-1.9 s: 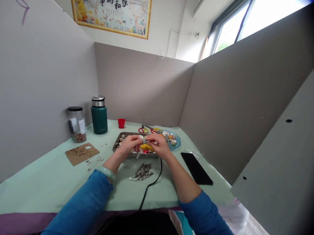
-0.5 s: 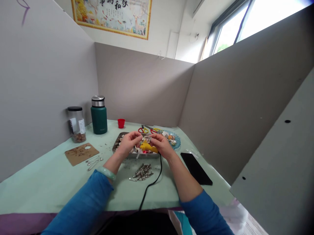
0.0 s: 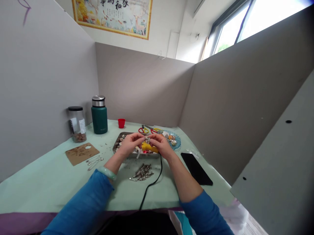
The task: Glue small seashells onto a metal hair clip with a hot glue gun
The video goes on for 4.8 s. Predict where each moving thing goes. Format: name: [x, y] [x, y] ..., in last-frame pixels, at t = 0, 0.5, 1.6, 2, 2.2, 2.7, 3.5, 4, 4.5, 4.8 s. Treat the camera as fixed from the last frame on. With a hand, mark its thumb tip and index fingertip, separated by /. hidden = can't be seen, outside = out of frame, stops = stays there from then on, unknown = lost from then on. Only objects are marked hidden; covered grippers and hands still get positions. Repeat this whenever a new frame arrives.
left hand: [146, 139]/[145, 139] [146, 138]/[145, 141] [145, 139]/[144, 141] [144, 138]/[143, 141] [143, 137]/[143, 140] [137, 134]/[137, 142] [144, 139]/[145, 139] [143, 137]/[142, 138] stops

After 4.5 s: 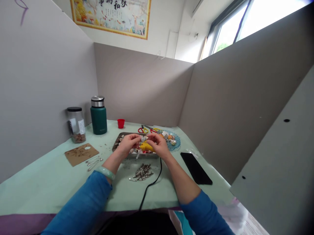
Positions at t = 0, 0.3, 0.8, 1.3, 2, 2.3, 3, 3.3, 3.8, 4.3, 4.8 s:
left hand: [143, 138]/[142, 140] [143, 139]/[142, 138] [142, 139]/[141, 137] [145, 140]/[144, 140] [144, 144]/[146, 144] [145, 145]/[146, 145] [145, 143]/[146, 138] [145, 140]/[144, 138] [146, 141]/[144, 139] [147, 144]/[147, 139] [147, 140]/[144, 139]
right hand: [147, 141]/[147, 137] [148, 140]/[147, 138] [146, 143]/[145, 142] [147, 141]/[146, 142] [148, 141]/[146, 139] [148, 142]/[147, 141] [150, 139]/[150, 141] [150, 137]/[150, 141] [148, 140]/[149, 143] [149, 139]/[150, 143] [148, 140]/[148, 139]

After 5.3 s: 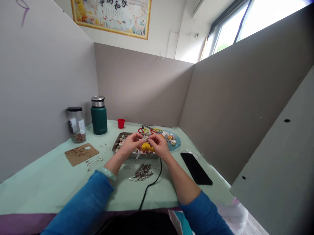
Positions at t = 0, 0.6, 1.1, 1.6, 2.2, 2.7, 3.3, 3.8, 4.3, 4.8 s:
left hand: [147, 140]/[143, 139] [147, 140]/[144, 138] [146, 141]/[143, 138] [146, 141]/[145, 136] stops

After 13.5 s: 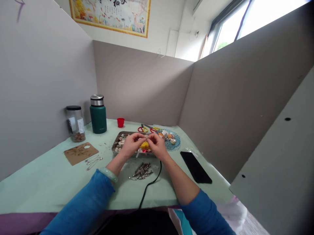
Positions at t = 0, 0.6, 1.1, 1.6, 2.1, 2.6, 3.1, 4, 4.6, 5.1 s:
yellow hot glue gun: [145, 146] [145, 146] [145, 146] [145, 146] [145, 146] [145, 146] [146, 145] [156, 135] [152, 138] [152, 138]
metal hair clip with seashells: [147, 136] [146, 137] [145, 137] [146, 137] [146, 137] [146, 137] [139, 134] [137, 133] stops
left hand: [147, 139]/[145, 139] [146, 138]/[146, 137] [145, 137]/[144, 138] [146, 139]/[145, 139] [146, 140]/[145, 140] [145, 139]/[145, 139] [140, 134]/[138, 133] [137, 132]/[135, 132] stops
right hand: [148, 140]/[148, 140] [147, 140]/[148, 140] [147, 140]/[147, 140] [147, 139]/[149, 140] [147, 140]/[147, 141] [148, 139]/[146, 141] [146, 150]/[148, 143] [155, 132]/[148, 137] [146, 143]/[146, 149] [145, 144]/[146, 149]

